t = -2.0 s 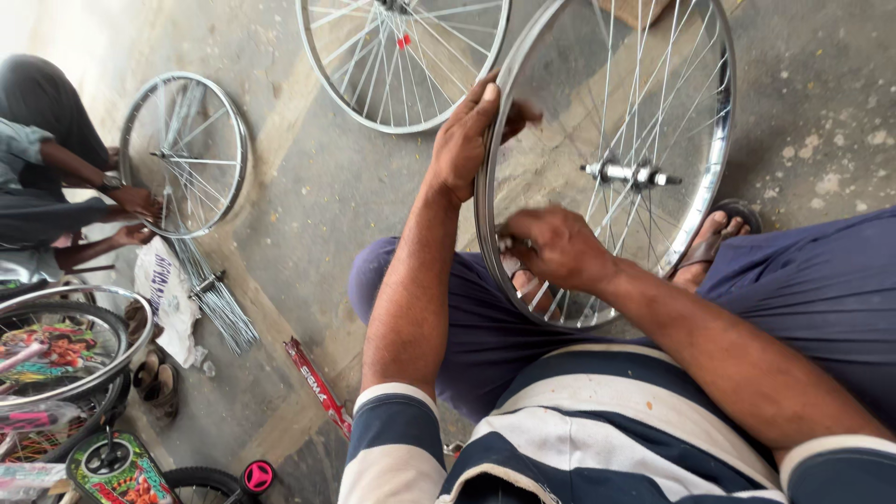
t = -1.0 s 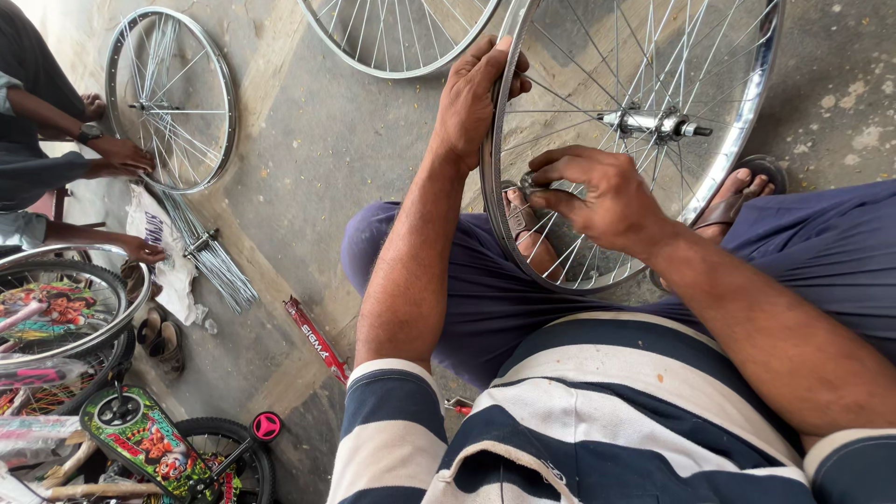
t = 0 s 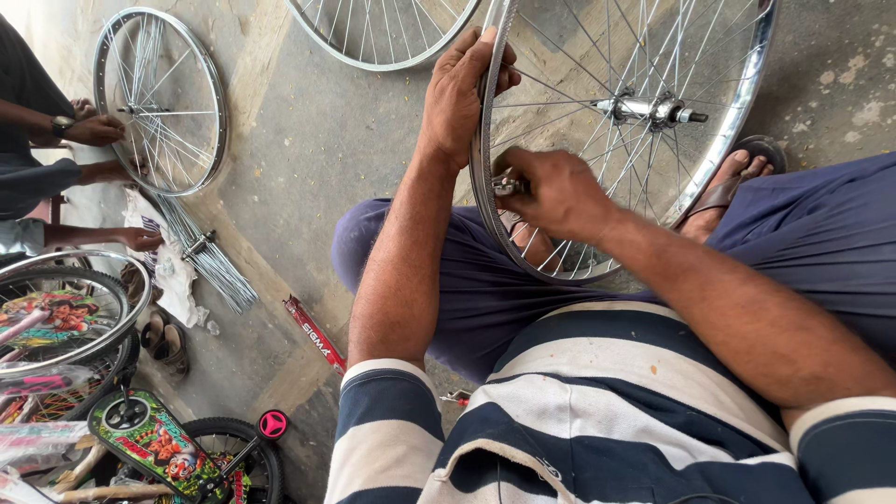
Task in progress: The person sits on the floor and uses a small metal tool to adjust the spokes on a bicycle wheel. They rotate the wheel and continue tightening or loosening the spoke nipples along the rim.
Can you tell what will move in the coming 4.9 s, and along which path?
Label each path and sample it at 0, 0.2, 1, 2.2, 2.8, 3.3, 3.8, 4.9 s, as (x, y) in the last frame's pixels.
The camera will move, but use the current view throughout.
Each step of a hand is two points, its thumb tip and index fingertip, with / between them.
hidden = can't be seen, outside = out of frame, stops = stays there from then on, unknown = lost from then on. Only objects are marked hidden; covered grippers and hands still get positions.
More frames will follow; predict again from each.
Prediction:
small round metal spoke wrench: (507, 183) (507, 186) (511, 186) (509, 185) (509, 188) (505, 187) (522, 154) (507, 164)
left hand: (485, 35)/(507, 59) (488, 33)/(509, 58) (491, 31)/(512, 55) (488, 36)/(512, 56) (490, 37)/(511, 55) (487, 33)/(509, 20) (482, 24)/(519, 16) (486, 33)/(518, 29)
right hand: (507, 204)/(512, 172) (502, 197)/(506, 188) (507, 204)/(517, 183) (505, 210)/(502, 178) (504, 210)/(517, 175) (511, 202)/(510, 181) (519, 186)/(524, 167) (513, 166)/(506, 156)

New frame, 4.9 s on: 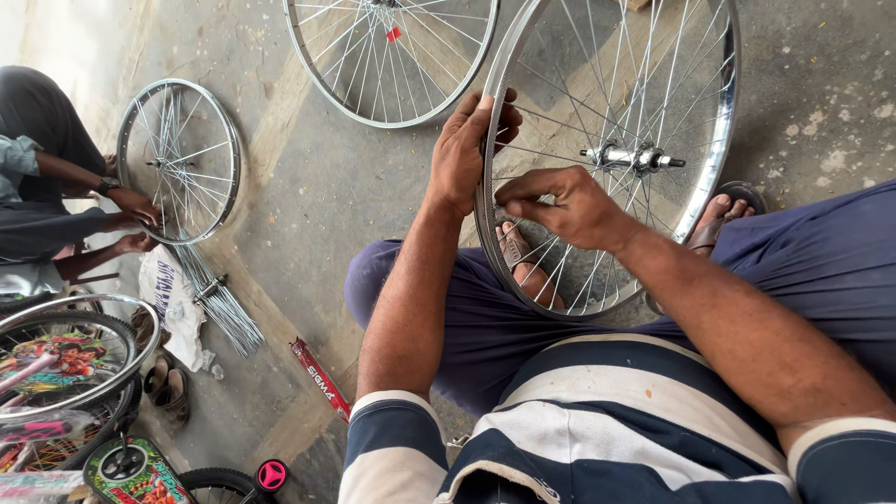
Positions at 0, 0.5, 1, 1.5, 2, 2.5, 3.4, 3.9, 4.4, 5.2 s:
small round metal spoke wrench: (504, 210) (499, 212) (500, 215) (499, 216) (507, 220) (506, 218) (504, 218) (509, 245) (498, 205) (503, 209)
left hand: (482, 99)/(511, 96) (453, 102)/(489, 82) (463, 102)/(487, 82) (450, 103)/(491, 80) (456, 102)/(496, 79) (457, 104)/(495, 80) (458, 98)/(496, 67) (482, 92)/(500, 71) (459, 92)/(498, 79) (454, 93)/(498, 77)
right hand: (510, 212)/(504, 204) (505, 223)/(498, 201) (499, 233)/(493, 208) (494, 234)/(495, 215) (500, 236)/(507, 202) (500, 239)/(494, 204) (495, 240)/(494, 210) (522, 263)/(516, 248) (507, 208)/(501, 200) (499, 234)/(498, 204)

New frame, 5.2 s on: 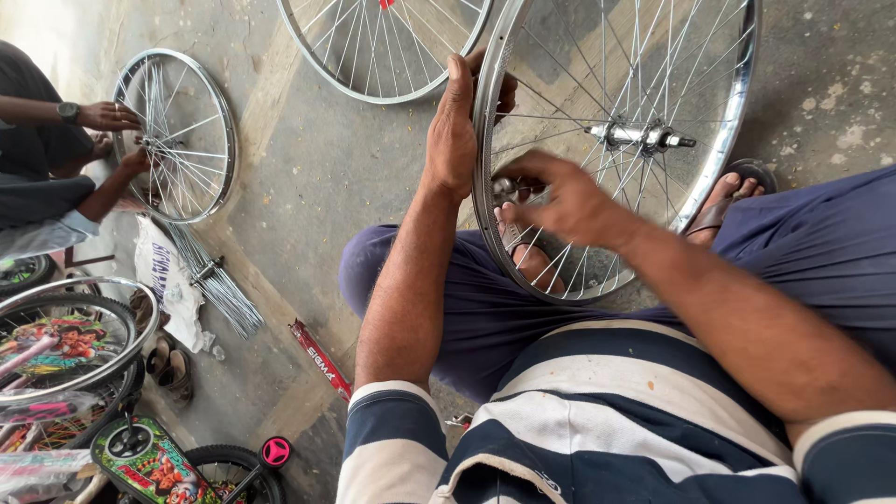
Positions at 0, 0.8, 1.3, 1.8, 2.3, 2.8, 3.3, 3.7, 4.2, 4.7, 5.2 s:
silver spoked bicycle wheel: (630, 136) (633, 138) (633, 137) (633, 137) (633, 138) (637, 137) (633, 123) (638, 112) (644, 123) (690, 123) (696, 122)
small round metal spoke wrench: (504, 189) (508, 193) (511, 197) (508, 195) (512, 197) (510, 196) (526, 180) (532, 153) (610, 124) hidden hidden
left hand: (452, 65)/(499, 47) (450, 70)/(500, 47) (451, 75)/(502, 46) (452, 73)/(506, 46) (454, 71)/(507, 44) (452, 64)/(511, 44) (466, 45)/(525, 62) (488, 5)/(544, 6) outside (764, 116)/(713, 40) (761, 109)/(729, 50)
right hand: (499, 215)/(499, 183) (502, 209)/(506, 199) (510, 215)/(520, 179) (505, 218)/(503, 194) (508, 213)/(521, 193) (509, 207)/(515, 179) (507, 198)/(506, 175) (506, 175)/(500, 148) (584, 124)/(587, 105) (751, 71)/(770, 26) (825, 265)/outside

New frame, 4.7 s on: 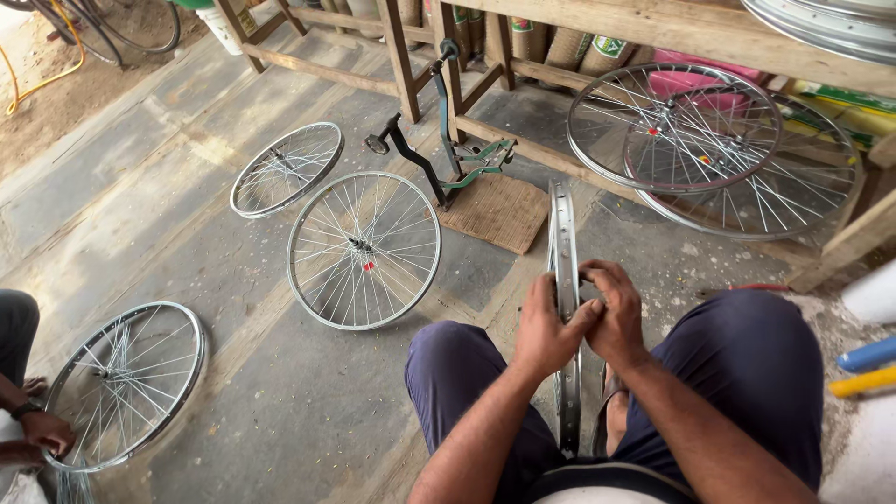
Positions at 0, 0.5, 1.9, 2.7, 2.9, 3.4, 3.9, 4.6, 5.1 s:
silver spoked bicycle wheel: (566, 315) (569, 315) (547, 293) (557, 286) (563, 287) (556, 275) (555, 280) (548, 277) (550, 274)
small round metal spoke wrench: hidden hidden (550, 349) (579, 329) hidden hidden hidden hidden hidden
left hand: (595, 304)/(561, 277) (594, 302)/(570, 282) (565, 358)/(511, 305) (579, 356)/(519, 294) (583, 309)/(528, 248) (566, 346)/(530, 280) (569, 344)/(513, 290) (564, 344)/(506, 295) (572, 347)/(513, 294)
right hand: (583, 289)/(581, 269) (677, 395)/(720, 394) (546, 359)/(539, 327) (553, 335)/(568, 315) (570, 327)/(566, 316) (574, 317)/(571, 299) (555, 322)/(551, 300) (564, 320)/(556, 310) (553, 320)/(553, 300)

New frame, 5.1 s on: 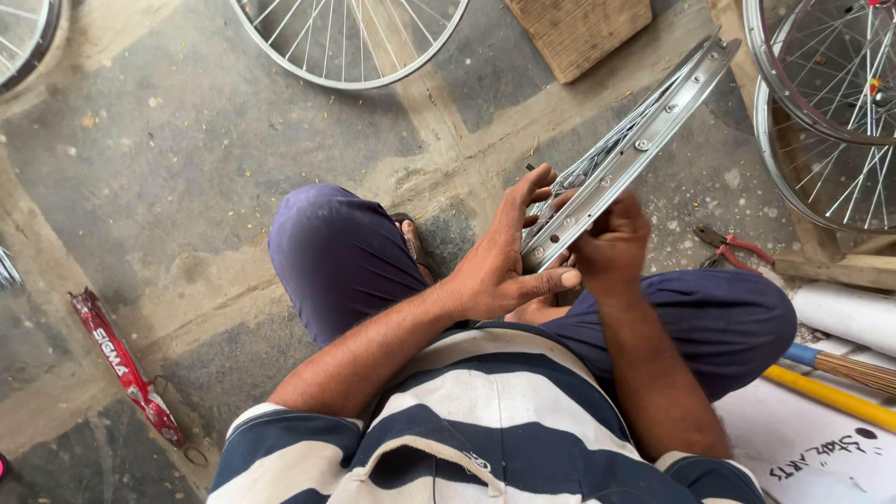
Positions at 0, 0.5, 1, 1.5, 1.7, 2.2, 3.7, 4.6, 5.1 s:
silver spoked bicycle wheel: (605, 176) (612, 182) (603, 177) (599, 182) (596, 176) (608, 178) (627, 196) (619, 195) (619, 195)
left hand: (570, 283)/(538, 166) (575, 289)/(543, 170) (569, 283)/(535, 170) (565, 285)/(534, 172) (592, 262)/(573, 131) (567, 269)/(564, 166) (579, 306)/(560, 189) (574, 302)/(551, 187) (573, 302)/(548, 184)
right hand: (561, 216)/(578, 193) (557, 235)/(563, 194) (553, 232)/(550, 200) (566, 239)/(576, 220) (575, 241)/(575, 222) (600, 212)/(587, 210) (580, 244)/(588, 219) (616, 256)/(618, 236) (568, 252)/(569, 212)

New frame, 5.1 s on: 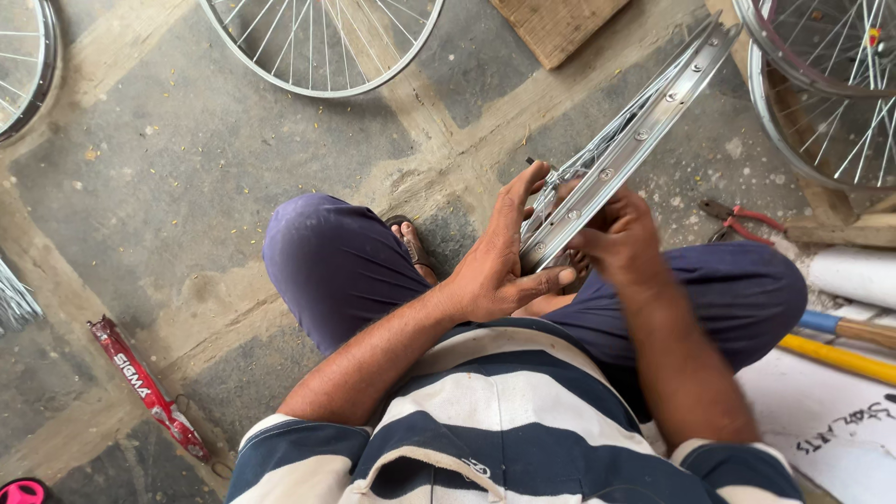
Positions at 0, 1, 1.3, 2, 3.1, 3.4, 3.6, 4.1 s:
silver spoked bicycle wheel: (608, 168) (592, 161) (583, 162) (601, 163) stops
left hand: (571, 282)/(535, 164) (567, 263)/(540, 145) (588, 208)/(593, 87) (567, 261)/(545, 155) (571, 270)/(532, 155) stops
right hand: (563, 233)/(562, 192) (555, 225)/(568, 199) (586, 199)/(588, 179) (568, 195)/(586, 176) (561, 196)/(595, 183) (581, 216)/(595, 190) (557, 210)/(557, 176) (554, 197)/(585, 205)

